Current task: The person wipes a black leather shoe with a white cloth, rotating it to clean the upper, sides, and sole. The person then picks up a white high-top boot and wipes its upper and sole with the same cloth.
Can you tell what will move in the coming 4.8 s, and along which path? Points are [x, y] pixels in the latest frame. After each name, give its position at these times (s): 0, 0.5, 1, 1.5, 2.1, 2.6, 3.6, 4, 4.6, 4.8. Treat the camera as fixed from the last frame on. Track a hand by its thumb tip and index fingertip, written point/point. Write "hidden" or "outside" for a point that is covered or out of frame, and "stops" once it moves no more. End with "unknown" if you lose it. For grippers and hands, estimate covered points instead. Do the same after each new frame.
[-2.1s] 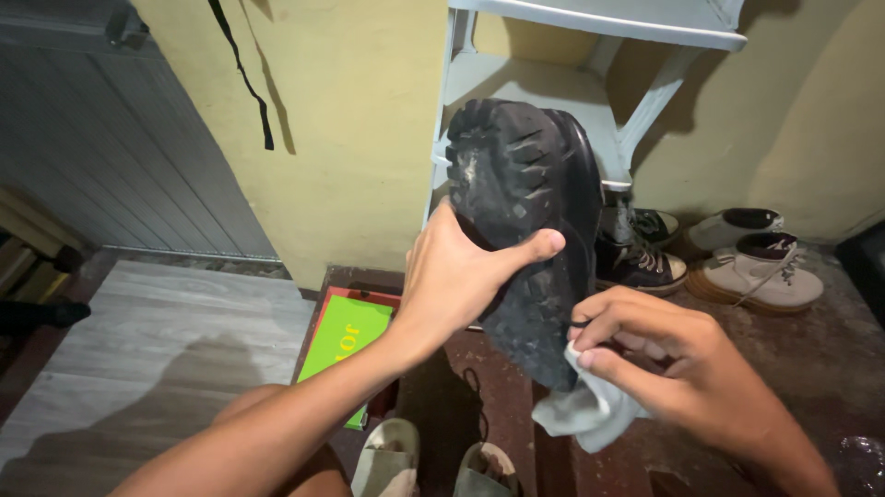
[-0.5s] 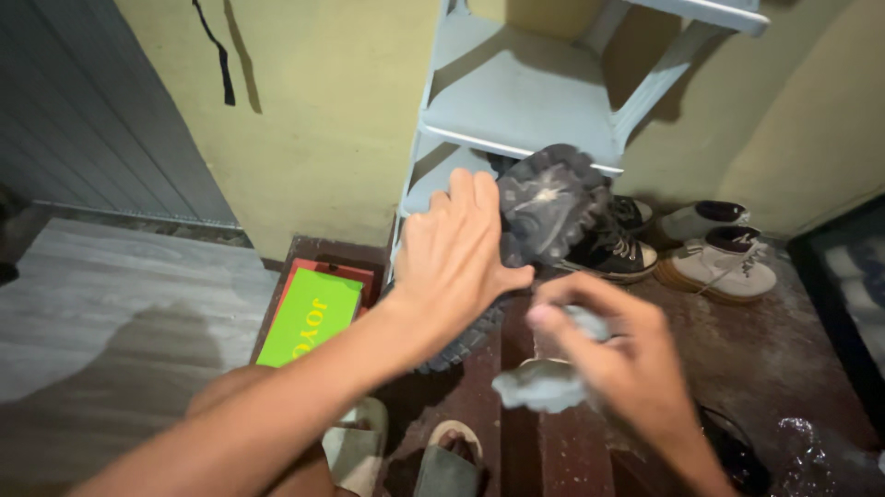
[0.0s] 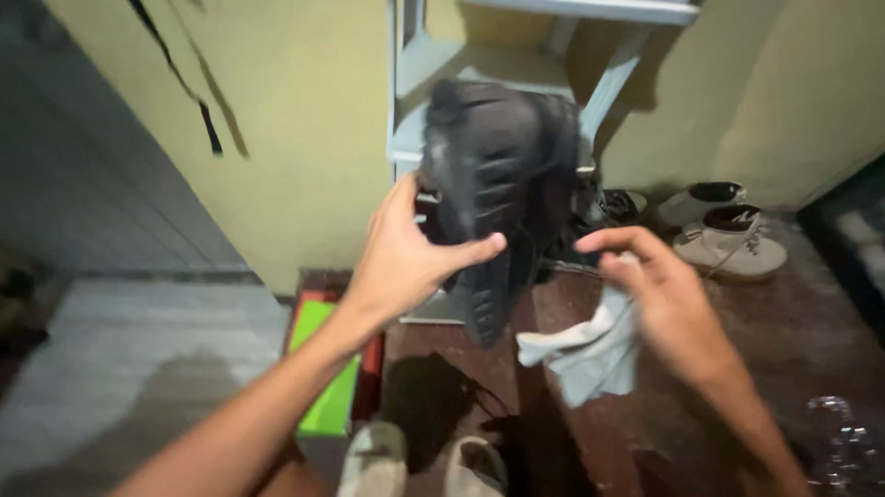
black leather shoe: [498, 200] [501, 205] [485, 203] [500, 214] [508, 227] [513, 233] [517, 225] [533, 238] [543, 231] [544, 232]
white cloth: [592, 348] [584, 258] [581, 293] [581, 367] [593, 386] [597, 379] [573, 366] [593, 358] [584, 381] [575, 392]
left hand: [502, 239]/[455, 177] [464, 182]/[479, 179] [446, 201]/[465, 200] [474, 222]/[491, 198] [489, 233]/[495, 205] [498, 238]/[495, 198] [503, 228]/[497, 193] [519, 234]/[511, 196] [542, 263]/[517, 215] [543, 264]/[517, 218]
right hand: [601, 262]/[581, 244] [571, 255]/[582, 236] [550, 280]/[561, 256] [560, 279]/[571, 269] [579, 262]/[592, 255] [594, 249]/[603, 245] [580, 260]/[592, 241] [584, 245]/[600, 228] [579, 250]/[597, 231] [573, 268]/[587, 254]

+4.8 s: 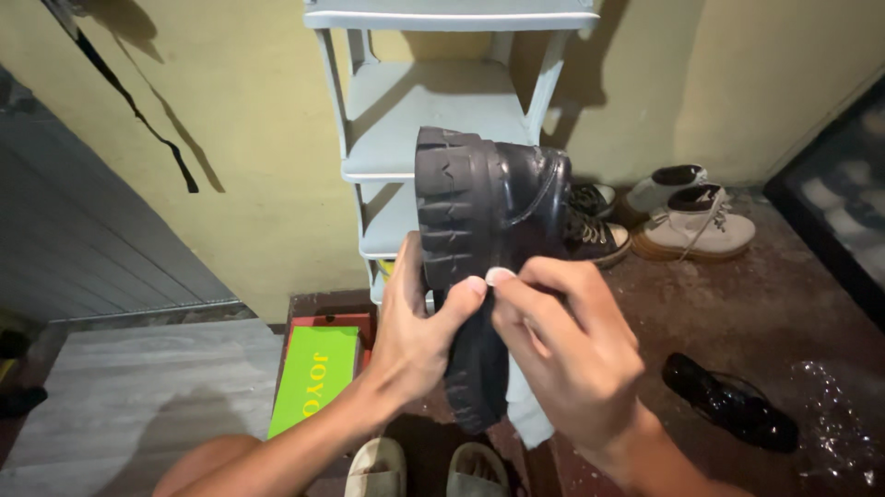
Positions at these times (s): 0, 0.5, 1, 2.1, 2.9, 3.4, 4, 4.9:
black leather shoe: [484, 248] [489, 253] [473, 255] [465, 259] [486, 267] [492, 272] [464, 266] [435, 281]
white cloth: [526, 400] [522, 398] [511, 414] [525, 385] [544, 356] [543, 341] [527, 366] [510, 372]
left hand: [483, 281]/[461, 238] [492, 290]/[466, 245] [465, 269]/[445, 238] [444, 257]/[450, 230] [479, 290]/[463, 239] [489, 316]/[464, 246] [445, 270]/[446, 234] [402, 211]/[437, 228]
right hand: [511, 281]/[516, 267] [509, 284]/[520, 259] [502, 309]/[508, 288] [510, 275]/[520, 259] [529, 267]/[539, 254] [573, 229]/[583, 226] [537, 258]/[542, 246] [502, 287]/[499, 272]

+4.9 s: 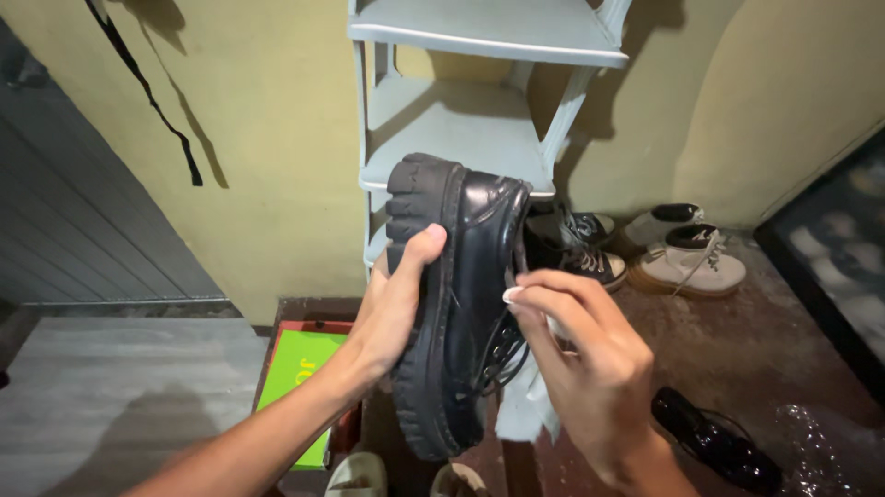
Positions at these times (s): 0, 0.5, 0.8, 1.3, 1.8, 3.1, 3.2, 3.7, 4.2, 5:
black leather shoe: [456, 297] [473, 298] [487, 289] [477, 306] [467, 348] [447, 339] [447, 334] [436, 316] [445, 297] [435, 290]
white cloth: [528, 393] [549, 400] [564, 403] [597, 394] [574, 330] [534, 350] [520, 352] [509, 348] [518, 337] [514, 374]
left hand: [434, 227]/[461, 246] [465, 261]/[457, 226] [489, 292]/[458, 221] [465, 310]/[474, 277] [419, 264]/[490, 287] [408, 226]/[470, 268] [396, 216]/[462, 264] [374, 212]/[442, 248] [407, 218]/[442, 251] [382, 216]/[424, 225]
right hand: [525, 309]/[524, 295] [531, 309]/[534, 288] [550, 304]/[551, 278] [593, 286]/[596, 271] [564, 287]/[566, 274] [511, 304]/[507, 295] [507, 308]/[503, 301] [487, 328]/[485, 316] [502, 300]/[504, 286] [495, 315]/[493, 300]

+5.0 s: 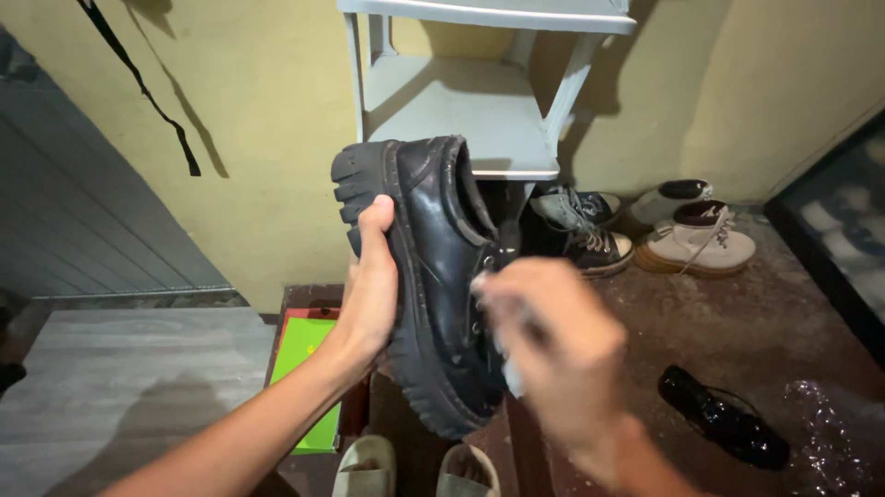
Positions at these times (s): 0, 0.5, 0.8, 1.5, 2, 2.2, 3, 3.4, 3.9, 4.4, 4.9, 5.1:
black leather shoe: [431, 276] [418, 262] [442, 255] [468, 259] [494, 271] [479, 264] [437, 233] [435, 247] [431, 277] [401, 218] [435, 258] [430, 268]
white cloth: [513, 362] [491, 350] [489, 359] [510, 357] [539, 358] [545, 353] [543, 378] [565, 377] [590, 283] [500, 401] [508, 342] [494, 327]
left hand: [374, 200]/[420, 210] [358, 195]/[406, 201] [424, 235]/[415, 199] [504, 319]/[423, 206] [510, 328]/[446, 226] [509, 337]/[447, 249] [476, 305]/[496, 316] [488, 321]/[509, 331] [385, 202]/[413, 206] [314, 173]/[356, 155] [377, 308]/[356, 232] [383, 325]/[361, 253]
right hand: [493, 301]/[491, 286] [473, 319]/[475, 308] [519, 300]/[523, 287] [530, 290]/[540, 269] [565, 274]/[585, 267] [571, 277]/[590, 266] [546, 279]/[545, 264] [556, 291]/[555, 283] [632, 223]/[620, 222] [523, 265]/[492, 312] [543, 239]/[513, 263] [529, 240]/[504, 261]

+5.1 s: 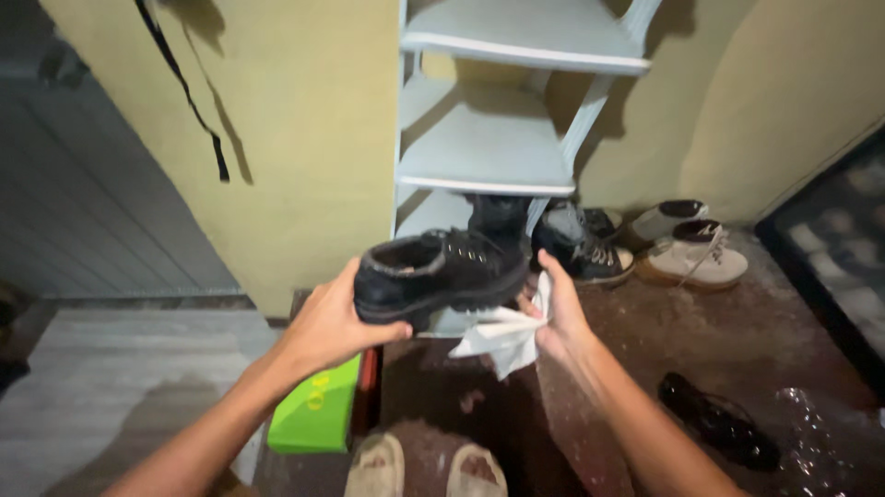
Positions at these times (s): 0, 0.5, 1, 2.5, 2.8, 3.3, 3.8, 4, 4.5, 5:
black leather shoe: [440, 276] [409, 276] [391, 264] [431, 223] [408, 213] stops
white cloth: [505, 335] [495, 358] [473, 350] [573, 393] [556, 352] [590, 327] [615, 311] [619, 297] [681, 323] [618, 347]
white high-top boot: [691, 258] [691, 258] [691, 258] [691, 258] [691, 258] [691, 258] [691, 258] [691, 258] [691, 258] outside
left hand: [408, 329]/[386, 260] [405, 330]/[355, 288] [411, 319]/[356, 288] [458, 265]/[412, 201] [448, 253]/[402, 249] [451, 283]/[413, 222] [579, 346]/[574, 293] [616, 322]/[614, 289] [707, 256]/[709, 220] [736, 243]/[752, 220]
right hand: [541, 253]/[516, 272] [489, 280]/[487, 266] [467, 274]/[462, 267] [507, 342]/[519, 337] [520, 297]/[545, 304] [597, 277]/[596, 256] [612, 293]/[616, 279] [636, 275]/[640, 272] [696, 300]/[691, 306] [648, 314]/[649, 310]

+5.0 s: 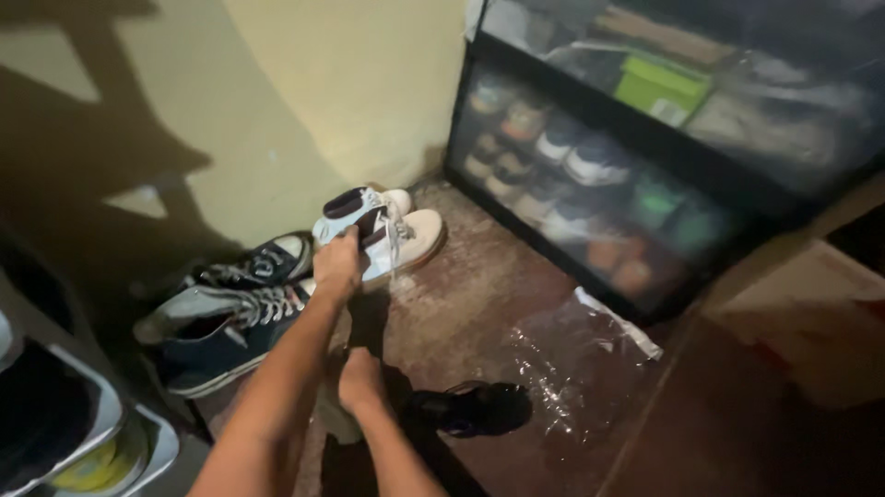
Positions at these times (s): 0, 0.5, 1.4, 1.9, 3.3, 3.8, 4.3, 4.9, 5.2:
white cloth: [336, 407] [402, 332] [333, 354] hidden outside outside outside outside outside
white high-top boot: [390, 243] [375, 260] [237, 398] [186, 389] outside outside outside outside outside
left hand: [360, 249]/[361, 219] [238, 305]/[215, 289] outside outside outside outside outside outside outside
right hand: [343, 354]/[348, 346] [419, 289]/[398, 286] [238, 391]/[232, 365] [164, 469]/[153, 422] outside outside outside outside outside

